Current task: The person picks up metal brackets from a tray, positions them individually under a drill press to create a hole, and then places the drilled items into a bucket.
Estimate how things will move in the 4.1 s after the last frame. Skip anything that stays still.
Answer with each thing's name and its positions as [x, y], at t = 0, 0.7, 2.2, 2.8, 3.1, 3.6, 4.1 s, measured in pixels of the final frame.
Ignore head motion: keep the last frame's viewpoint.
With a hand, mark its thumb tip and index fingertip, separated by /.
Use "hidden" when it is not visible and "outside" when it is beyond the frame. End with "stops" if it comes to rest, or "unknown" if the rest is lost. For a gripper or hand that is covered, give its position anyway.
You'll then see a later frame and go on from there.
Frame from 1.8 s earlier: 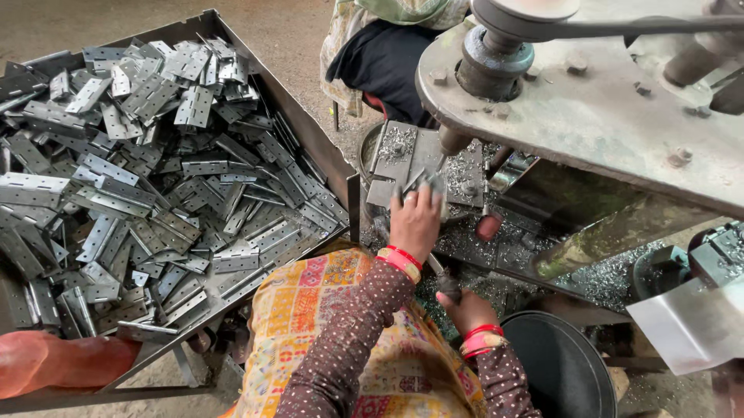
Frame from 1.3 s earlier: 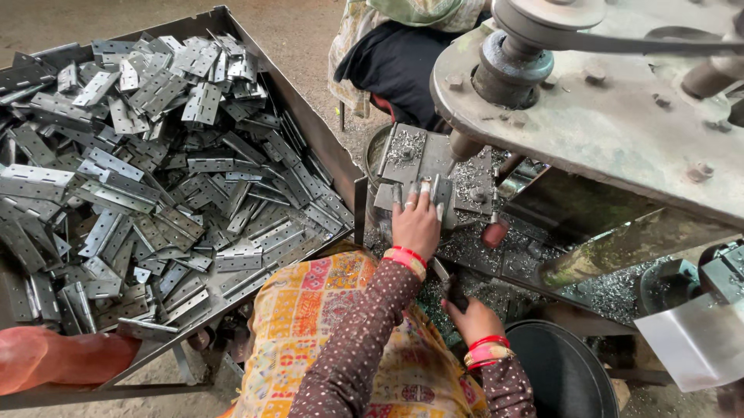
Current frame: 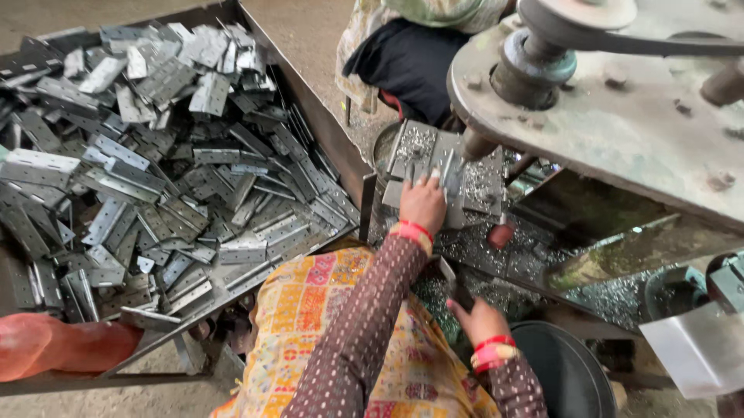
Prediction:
steel hinge bracket: [446, 170] [442, 162] [452, 156] [452, 156] [452, 156] [450, 149] [449, 141]
steel hinge bracket: hidden hidden [236, 227] [416, 199] [446, 201] [445, 190] [445, 177]
drill press feed lever with dark grip: [460, 294] [455, 296] [486, 291] [464, 293] [463, 294] [449, 310] [450, 310]
left hand: [438, 198]/[437, 195] [439, 194]/[437, 196] [253, 213]/[251, 206] [424, 234]/[423, 207] [453, 239]/[438, 218] [443, 209]/[438, 197] [440, 198]/[438, 192]
right hand: [450, 304]/[470, 311] [446, 307]/[469, 313] [475, 302]/[489, 305] [454, 304]/[472, 308] [450, 301]/[474, 309] [441, 312]/[457, 319] [442, 312]/[459, 316]

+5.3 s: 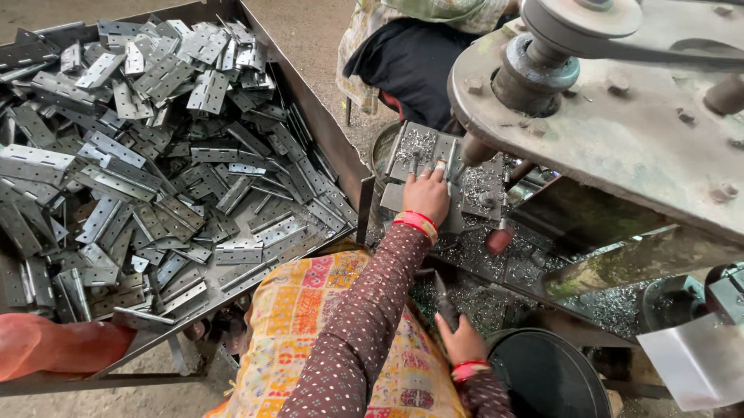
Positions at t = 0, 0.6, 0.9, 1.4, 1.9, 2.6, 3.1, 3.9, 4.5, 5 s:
steel hinge bracket: [449, 160] [448, 221] [452, 212] [443, 208] [445, 189] [446, 182] [445, 170] [450, 165] stops
steel hinge bracket: [180, 216] [180, 216] [180, 216] [180, 216] [180, 216] [180, 216] [180, 216] [169, 216] [161, 216] [214, 203]
drill press feed lever with dark grip: [448, 312] [458, 294] [459, 293] [456, 296] [449, 306] [445, 309] [445, 310] [451, 308] [464, 299] [476, 292]
left hand: [442, 189]/[442, 187] [444, 244]/[444, 230] [457, 231]/[458, 222] [449, 238]/[434, 218] [440, 215]/[434, 209] [441, 206]/[435, 203] [439, 198]/[436, 198] [441, 210]/[438, 208] [202, 224]/[187, 205] [231, 222]/[230, 207]
right hand: [439, 316]/[456, 325] [446, 303]/[467, 309] [447, 303]/[464, 309] [446, 305]/[466, 309] [438, 316]/[455, 322] [434, 316]/[451, 322] [436, 315]/[453, 321] [443, 312]/[459, 322] unknown

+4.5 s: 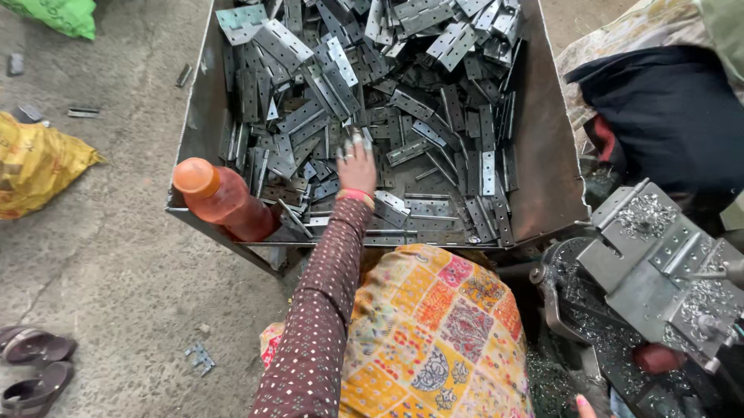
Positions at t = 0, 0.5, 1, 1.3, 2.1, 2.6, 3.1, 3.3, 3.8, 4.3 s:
steel hinge bracket: [681, 252] [681, 252] [681, 252] [690, 239] hidden hidden hidden hidden hidden hidden
steel hinge bracket: [346, 139] [411, 156] outside [729, 324] outside [729, 310] [736, 306] [728, 308] [741, 299] [736, 293]
drill press feed lever with dark grip: [578, 385] [600, 388] [585, 381] [587, 384] [590, 386] [593, 387] [559, 383] [570, 390] [564, 387] [579, 390]
left hand: [369, 163]/[366, 140] [405, 179]/[411, 165] [650, 334]/[668, 317] [636, 302]/[633, 291] [678, 302]/[662, 282] [643, 303]/[635, 292] [640, 304]/[634, 293] [637, 303]/[632, 294] [652, 297]/[640, 292] [653, 298]/[643, 290]

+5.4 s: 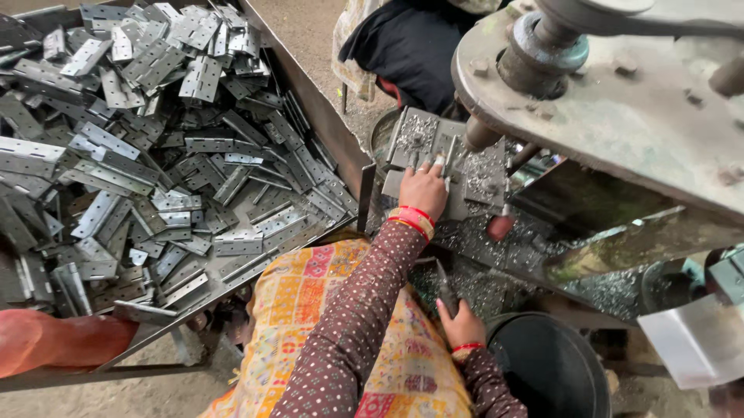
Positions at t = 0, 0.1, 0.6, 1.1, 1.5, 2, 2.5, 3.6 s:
steel hinge bracket: [449, 156] [447, 156] [448, 145] [448, 202] [447, 178] [443, 184] [438, 169] [442, 160]
drill press feed lever with dark grip: [448, 297] [448, 298] [446, 298] [459, 281] [458, 278] [458, 282] [451, 288] [442, 297]
left hand: [441, 188]/[437, 187] [440, 187]/[436, 188] [441, 175]/[439, 176] [443, 235]/[443, 219] [458, 199]/[460, 190] [441, 208]/[434, 191] [438, 190]/[432, 186] [443, 187]/[436, 181]
right hand: [438, 303]/[455, 310] [439, 303]/[457, 310] [437, 302]/[454, 309] [449, 289]/[467, 294] [448, 288]/[464, 295] [446, 288]/[466, 294] [441, 295]/[462, 297] [434, 300]/[450, 306]

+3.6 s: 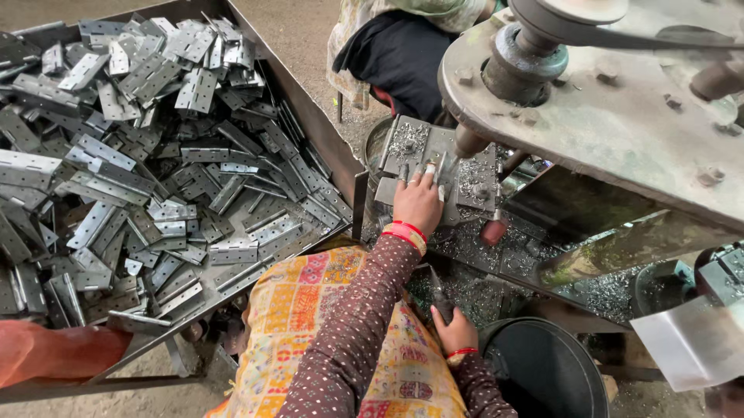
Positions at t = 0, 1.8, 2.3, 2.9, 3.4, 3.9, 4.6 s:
steel hinge bracket: [439, 170] [446, 156] [446, 156] [446, 156] [446, 156] [446, 156] [444, 150]
steel hinge bracket: hidden hidden [189, 211] [254, 213] [416, 195] [440, 197] [440, 188]
drill press feed lever with dark grip: [442, 305] [469, 286] [470, 287] [471, 287] [461, 294] [458, 294] [448, 309]
left hand: [441, 196]/[434, 191] [276, 246]/[276, 233] [218, 208]/[201, 202] [232, 214]/[226, 201] [431, 232]/[431, 209] [435, 222]/[429, 209] [437, 211]/[430, 199]
right hand: [434, 308]/[450, 314] [462, 292]/[484, 301] unknown

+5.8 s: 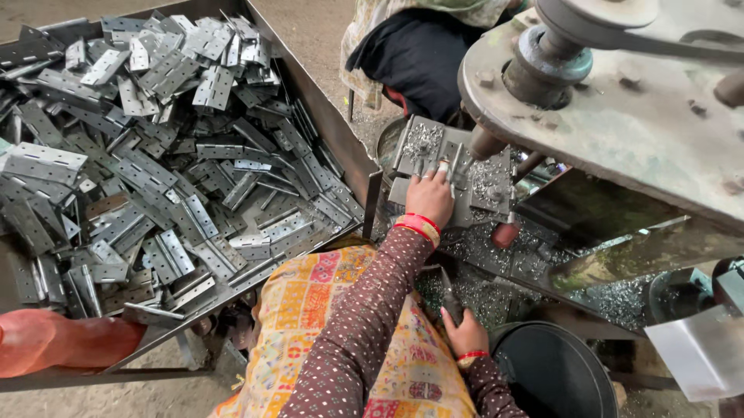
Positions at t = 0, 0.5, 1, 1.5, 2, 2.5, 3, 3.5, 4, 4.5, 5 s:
steel hinge bracket: [453, 163] [454, 152] [451, 209] [433, 184] [445, 182] [449, 176] [447, 172] [449, 173] [449, 163] stops
drill press feed lever with dark grip: [452, 305] [447, 307] [460, 291] [460, 289] [461, 290] [453, 305] [455, 304] [451, 301] [460, 293] [456, 296] [452, 305]
left hand: [447, 195]/[444, 193] [447, 184]/[445, 183] [445, 237]/[445, 222] [456, 213]/[456, 198] [445, 206]/[440, 191] [440, 200]/[436, 188] [441, 197]/[439, 193] [442, 201]/[440, 196] [442, 195]/[440, 192] [441, 196]/[438, 192] [440, 207]/[439, 203]
right hand: [442, 311]/[458, 319] [439, 310]/[455, 318] [450, 299]/[468, 307] [450, 299]/[469, 307] [450, 298]/[471, 308] [445, 309]/[460, 318] [444, 309]/[466, 315] [440, 306]/[458, 313] [449, 304]/[469, 313] [447, 303]/[464, 312] [442, 308]/[459, 317]

